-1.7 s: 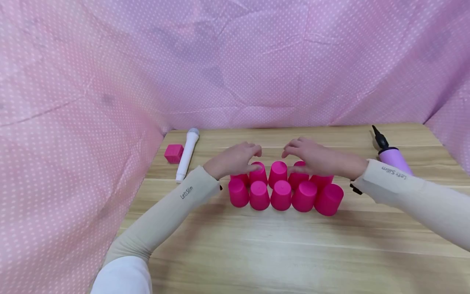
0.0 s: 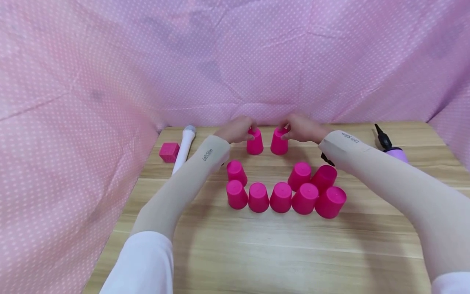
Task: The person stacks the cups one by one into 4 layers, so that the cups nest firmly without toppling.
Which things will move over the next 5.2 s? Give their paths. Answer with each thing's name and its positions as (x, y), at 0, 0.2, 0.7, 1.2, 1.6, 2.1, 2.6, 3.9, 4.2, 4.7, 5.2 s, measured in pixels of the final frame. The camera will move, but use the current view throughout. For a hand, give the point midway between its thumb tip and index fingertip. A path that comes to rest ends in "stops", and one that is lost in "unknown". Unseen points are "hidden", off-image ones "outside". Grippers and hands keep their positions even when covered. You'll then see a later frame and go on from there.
pink plastic cup: (236, 171) (236, 171) (236, 171) (237, 172) (237, 172) (237, 173) (230, 143) stops
pink plastic cup: (299, 175) (299, 175) (299, 175) (299, 176) (298, 176) (298, 175) (307, 143) stops
left hand: (253, 137) (255, 136) (253, 133) (235, 171) (233, 174) (233, 172) (226, 140) (227, 166) (230, 193) (230, 196) (230, 197)
right hand: (280, 136) (280, 136) (287, 134) (305, 174) (302, 175) (303, 172) (311, 136) (324, 160) (329, 178) (329, 180) (331, 181)

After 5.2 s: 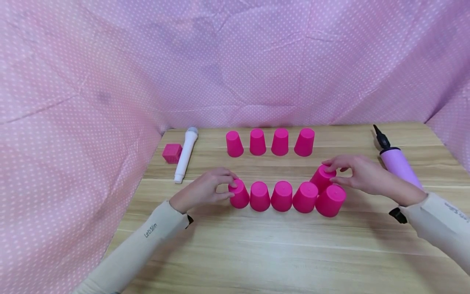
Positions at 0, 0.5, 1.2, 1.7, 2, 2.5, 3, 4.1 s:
pink plastic cup: (323, 177) (323, 177) (301, 124) (298, 122) stops
pink plastic cup: (239, 194) (238, 194) (243, 127) stops
left hand: (232, 196) (231, 194) (239, 122) (241, 118) (241, 119) (241, 118) (252, 164) (258, 197)
right hand: (331, 179) (330, 179) (305, 120) (301, 115) (301, 114) (300, 115) (296, 151) (284, 196)

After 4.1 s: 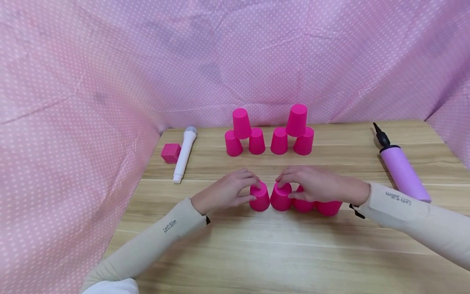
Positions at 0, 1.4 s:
pink plastic cup: (259, 197) (255, 173)
pink plastic cup: (281, 197) (279, 173)
left hand: (257, 197) (249, 172)
right hand: (283, 196) (283, 170)

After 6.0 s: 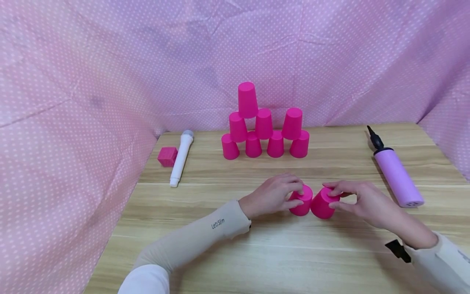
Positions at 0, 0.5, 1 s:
pink plastic cup: (301, 201) (299, 199) (264, 128)
pink plastic cup: (325, 203) (323, 203) (309, 131)
left hand: (302, 204) (301, 201) (260, 124)
right hand: (329, 201) (330, 201) (315, 129)

